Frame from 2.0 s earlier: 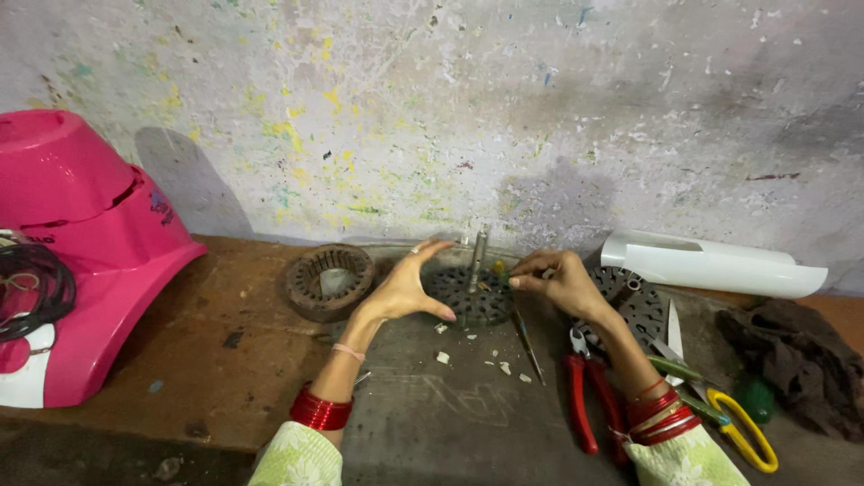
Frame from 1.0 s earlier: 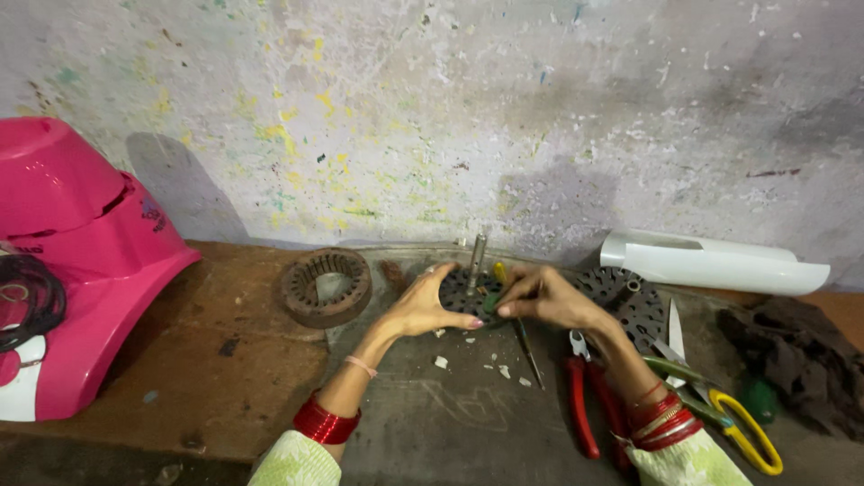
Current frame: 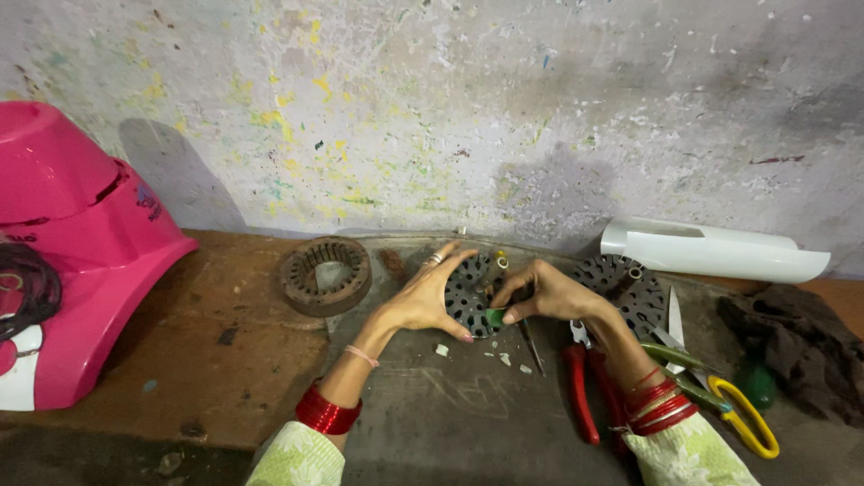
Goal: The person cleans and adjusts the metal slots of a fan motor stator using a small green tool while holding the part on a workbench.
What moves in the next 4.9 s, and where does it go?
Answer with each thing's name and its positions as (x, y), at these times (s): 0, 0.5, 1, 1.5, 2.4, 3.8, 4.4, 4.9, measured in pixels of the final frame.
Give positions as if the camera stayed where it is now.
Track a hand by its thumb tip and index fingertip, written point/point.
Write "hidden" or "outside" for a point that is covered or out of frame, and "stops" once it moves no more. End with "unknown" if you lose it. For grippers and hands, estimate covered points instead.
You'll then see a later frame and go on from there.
left hand: (466, 342)/(475, 250) (461, 346)/(473, 253) (464, 345)/(474, 253) (471, 322)/(470, 246) (465, 312)/(470, 250) stops
right hand: (508, 324)/(494, 306) (504, 325)/(496, 315) (503, 318)/(495, 308) (498, 314)/(493, 305) (494, 325)/(490, 317) (495, 331)/(489, 322) (496, 327)/(491, 318) (493, 309)/(492, 302)

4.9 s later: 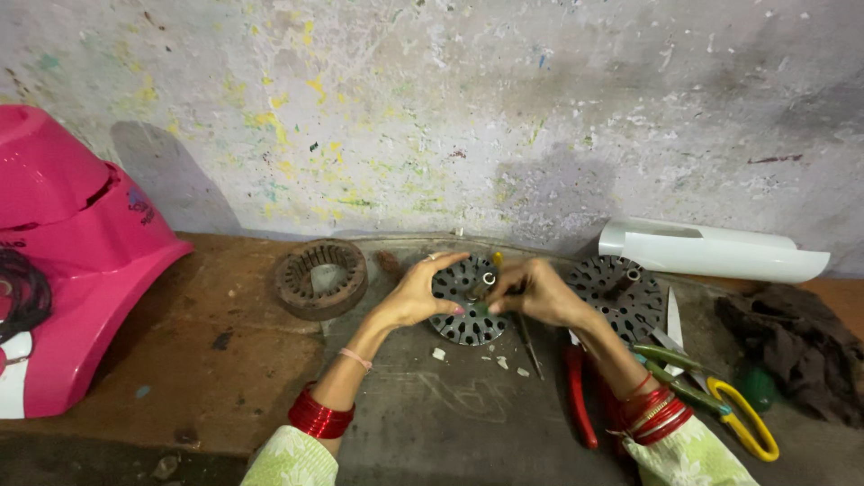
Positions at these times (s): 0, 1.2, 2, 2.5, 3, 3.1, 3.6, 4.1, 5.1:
small green sandpaper piece: (482, 308) (478, 311) (478, 316) (491, 295) (485, 327) (493, 308) (480, 330) (487, 309) (492, 323)
right hand: (489, 313)/(488, 306) (488, 321)/(479, 305) (487, 327)/(484, 309) (495, 295)/(503, 292) (493, 316)/(506, 307) (490, 306)/(502, 298) (484, 322)/(497, 309) (485, 311)/(498, 301) (481, 325)/(490, 308)

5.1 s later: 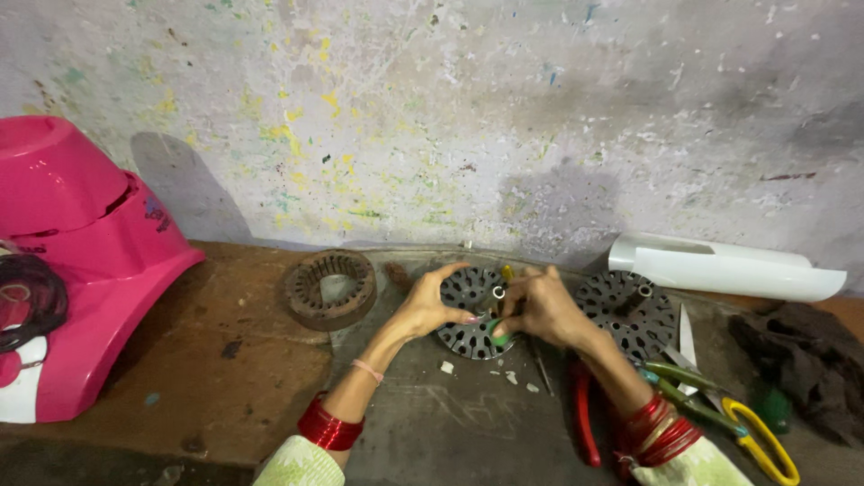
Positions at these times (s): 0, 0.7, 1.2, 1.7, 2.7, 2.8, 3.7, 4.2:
small green sandpaper piece: (499, 336) (495, 331) (495, 330) (480, 346) (492, 331) (486, 340) (494, 326) (481, 344)
left hand: (474, 324)/(469, 265) (473, 324)/(466, 262) (471, 323)/(469, 264) (471, 326)/(467, 265) (469, 324)/(458, 261) (459, 318)/(442, 274) (461, 310)/(440, 276) (457, 312)/(455, 287)

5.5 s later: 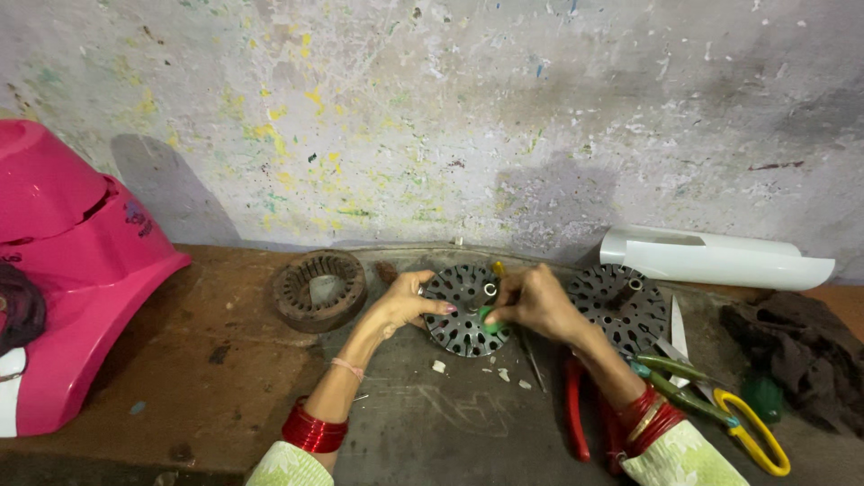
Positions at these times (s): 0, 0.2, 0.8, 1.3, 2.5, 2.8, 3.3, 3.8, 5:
small green sandpaper piece: (490, 319) (474, 340) (493, 320) (487, 327) (484, 328) (495, 320) (483, 329) (476, 338) (476, 341)
right hand: (484, 314)/(494, 312) (479, 324)/(490, 320) (489, 318)/(499, 312) (480, 318)/(489, 311) (480, 319)/(488, 313) (491, 318)/(500, 313) (481, 320)/(490, 313) (484, 331)/(494, 326) (482, 336)/(489, 326)

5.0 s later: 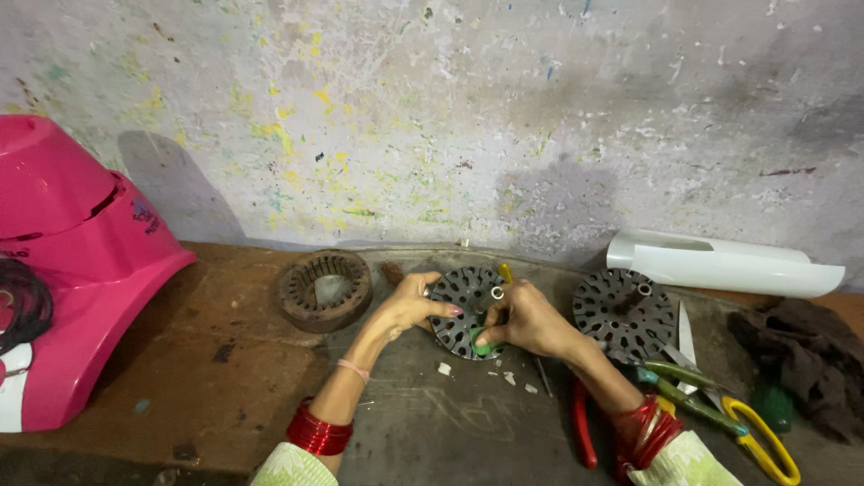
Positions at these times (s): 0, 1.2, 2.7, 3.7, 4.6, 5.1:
small green sandpaper piece: (482, 343) (481, 342) (495, 322) (491, 332) (498, 322) (496, 324)
right hand: (488, 339)/(495, 329) (488, 335)/(498, 330) (494, 324)/(502, 316) stops

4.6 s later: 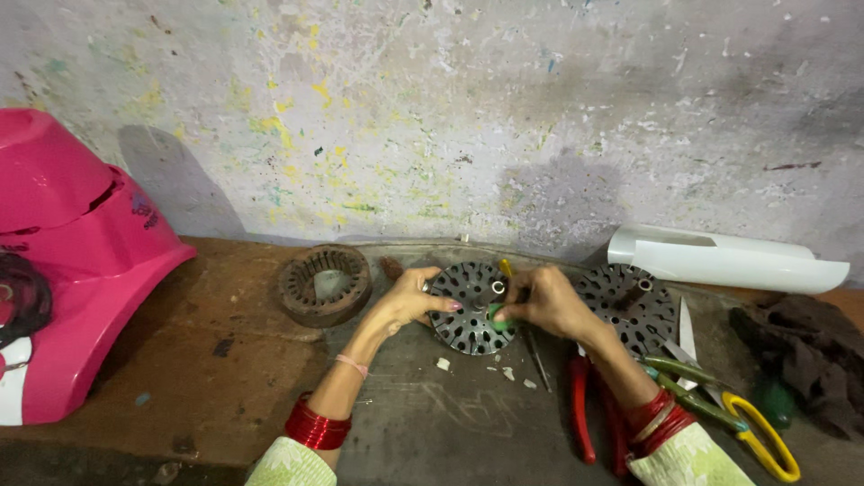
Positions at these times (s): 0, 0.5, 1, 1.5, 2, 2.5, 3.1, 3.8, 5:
small green sandpaper piece: (498, 317) (496, 319) (482, 339) (493, 327) (501, 314) (490, 328) (493, 327) (483, 336) (487, 331)
left hand: (459, 309)/(458, 284) (458, 307)/(441, 269) (453, 309)/(450, 287) (457, 308)/(441, 273) (457, 309)/(450, 279) (454, 310)/(451, 284) (458, 308)/(450, 276) (457, 309)/(440, 270) (455, 311)/(452, 283)

